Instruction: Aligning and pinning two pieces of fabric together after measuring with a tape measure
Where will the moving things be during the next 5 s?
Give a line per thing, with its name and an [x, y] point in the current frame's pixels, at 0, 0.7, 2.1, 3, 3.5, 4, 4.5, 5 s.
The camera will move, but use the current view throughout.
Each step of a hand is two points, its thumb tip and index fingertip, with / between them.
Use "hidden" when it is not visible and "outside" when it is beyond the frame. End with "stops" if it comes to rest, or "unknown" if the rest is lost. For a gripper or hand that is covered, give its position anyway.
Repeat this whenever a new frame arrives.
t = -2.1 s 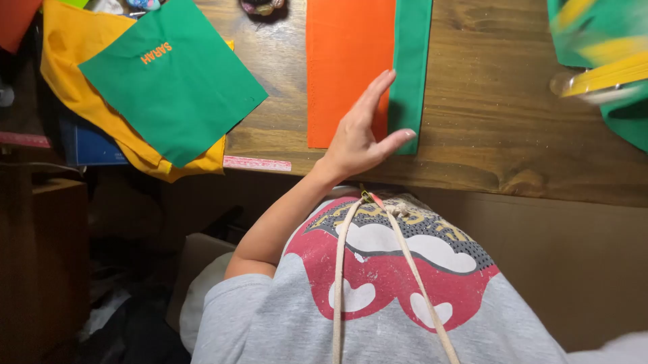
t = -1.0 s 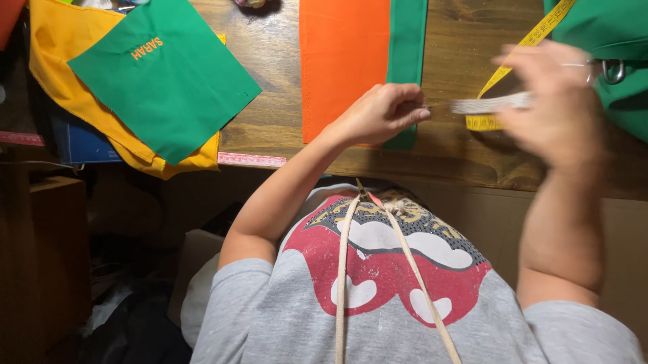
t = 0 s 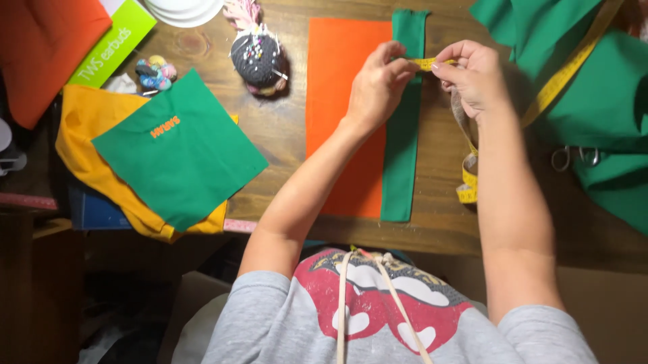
yellow tape measure: [466, 142] [452, 117] [465, 118] [479, 125] stops
green fabric strip: [404, 121] [404, 121] [404, 121] [403, 91] [406, 85] [406, 81] stops
left hand: [409, 73]/[415, 62] [415, 85]/[414, 45] [420, 92]/[409, 45] [407, 82]/[385, 79] [409, 67]/[388, 69] [404, 60]/[399, 65] stops
right hand: [433, 66]/[442, 61] [423, 32]/[426, 29] [430, 30]/[428, 23] [439, 37]/[418, 14] [411, 32]/[399, 23] [411, 32]/[410, 25] [414, 48]/[402, 45] [410, 23]/[413, 20]

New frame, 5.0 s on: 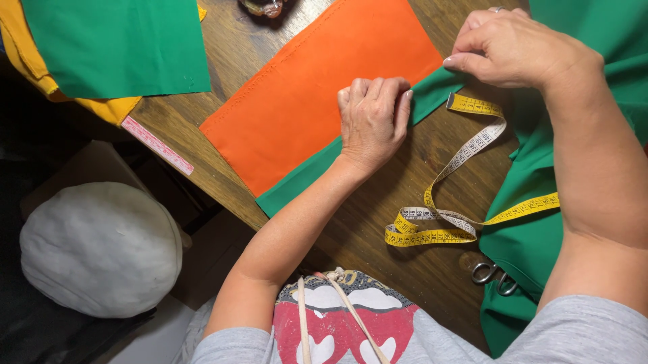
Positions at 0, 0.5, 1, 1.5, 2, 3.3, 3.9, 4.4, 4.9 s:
green fabric strip: [410, 113] [412, 109] [413, 112] [408, 115] [405, 119] [378, 133] [342, 161] [344, 150] [347, 149]
left hand: [410, 93]/[404, 93] [406, 95]/[397, 97] [410, 87]/[393, 97] [403, 95]/[388, 100] [404, 100]/[388, 104] [399, 106]/[405, 91] [415, 115]/[416, 107] [408, 108]/[411, 93] [408, 108]/[410, 87]
right hand: [449, 62]/[456, 60] [441, 60]/[463, 54] [423, 70]/[434, 64] [438, 58]/[441, 59] [434, 62]/[456, 59] [446, 49]/[465, 61] unknown

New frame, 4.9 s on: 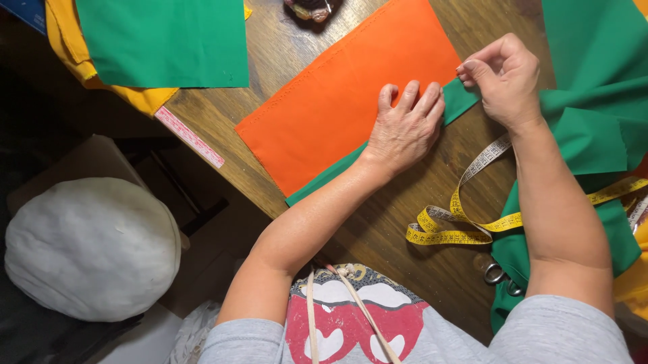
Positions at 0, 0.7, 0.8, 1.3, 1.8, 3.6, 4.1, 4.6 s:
green fabric strip: [370, 150] [369, 149] [372, 147] [384, 147] [385, 146] [388, 153] [391, 151] [391, 144]
crocheted pincushion: [312, 7] [312, 7] [312, 7] [312, 7] [312, 7] [312, 7] outside outside
left hand: [432, 112]/[436, 93] [438, 113]/[448, 83] [448, 116]/[451, 85] [473, 144]/[461, 82] [471, 143]/[458, 78] [458, 125]/[459, 91] [448, 111]/[445, 97] [474, 138]/[468, 81]
right hand: [464, 59]/[473, 61] [457, 58]/[469, 63] [452, 60]/[465, 63] [449, 61]/[464, 65] [444, 64]/[462, 67] outside outside unknown

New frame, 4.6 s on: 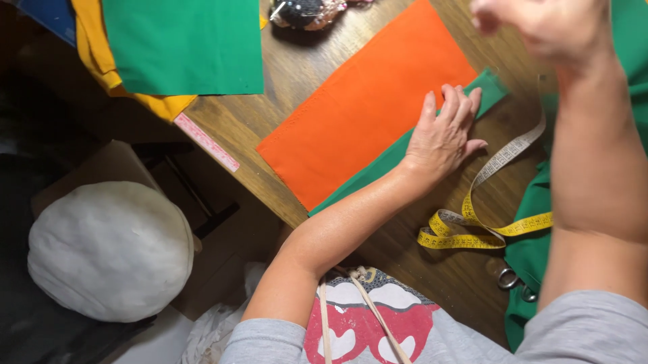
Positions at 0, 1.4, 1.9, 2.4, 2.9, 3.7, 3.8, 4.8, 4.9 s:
green fabric strip: [399, 152] [397, 151] [401, 148] [401, 147] [399, 147] [403, 145] [401, 146] [417, 153] [418, 160]
left hand: [483, 145]/[477, 89] [484, 140]/[472, 83] [485, 140]/[481, 84] [485, 139]/[481, 87] [492, 145]/[484, 84] [494, 155]/[482, 91] [493, 158]/[492, 92] [400, 174]/[384, 137] [388, 184]/[371, 152]

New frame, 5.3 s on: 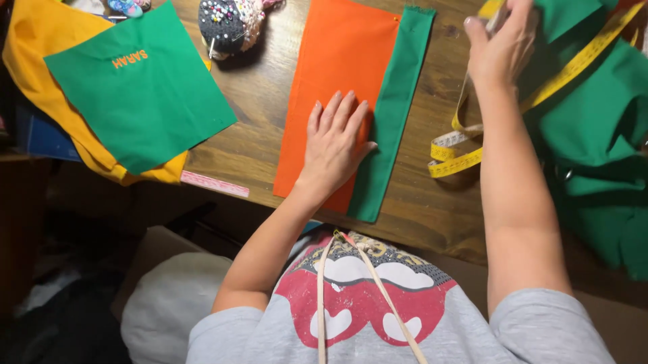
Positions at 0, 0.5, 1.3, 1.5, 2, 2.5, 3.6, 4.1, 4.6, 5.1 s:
yellow tape measure: [461, 126] [458, 129] [446, 130] [445, 132] [442, 131] [442, 130] [470, 130] stops
green fabric strip: [393, 113] [393, 113] [393, 113] [393, 113] [393, 113] [393, 113] [389, 110] [395, 93] [402, 86] [401, 89]
left hand: [373, 143]/[364, 106] [380, 138]/[368, 105] [395, 123]/[384, 87] [413, 122]/[397, 76] [417, 118]/[395, 69] [414, 114]/[394, 68] [390, 137]/[366, 138] [402, 100]/[372, 99] [393, 80]/[383, 91] [388, 79]/[377, 98]
right hand: [469, 18]/[510, 2] [475, 37]/[476, 32] [428, 80]/[431, 66] [424, 79]/[425, 71] [424, 81]/[425, 73] [430, 79]/[432, 75] [398, 63]/[390, 56] [398, 64]/[391, 57] [395, 55]/[389, 53] [394, 54]/[392, 50]

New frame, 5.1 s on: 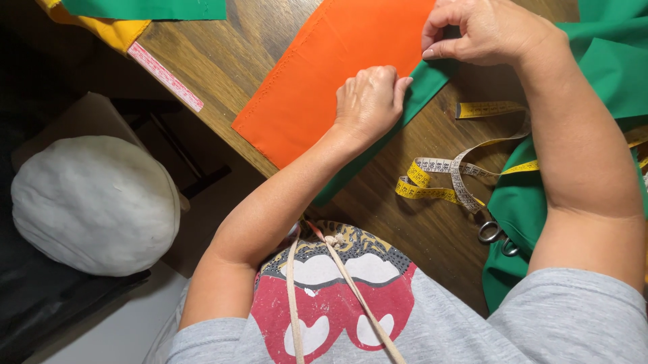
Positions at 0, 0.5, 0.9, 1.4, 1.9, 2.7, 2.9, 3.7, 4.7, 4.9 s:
green fabric strip: [415, 96] [411, 105] [406, 106] [399, 113] [396, 113] [399, 112] [397, 111] [395, 114] stops
left hand: [409, 78]/[388, 91] [405, 80]/[383, 74] [408, 92]/[398, 50] [406, 94]/[407, 43] [406, 95]/[413, 47] [402, 94]/[423, 61] [403, 93]/[431, 61] [399, 94]/[420, 70] [397, 107]/[406, 49] [395, 112]/[407, 47]
right hand: [430, 55]/[431, 49] [448, 28]/[432, 28] [442, 33]/[448, 27] [406, 75]/[454, 37] [436, 43]/[466, 27] [446, 40]/[451, 32] [448, 33]/[452, 27] [455, 19]/[477, 31] [406, 76]/[435, 85] [423, 54]/[451, 68]

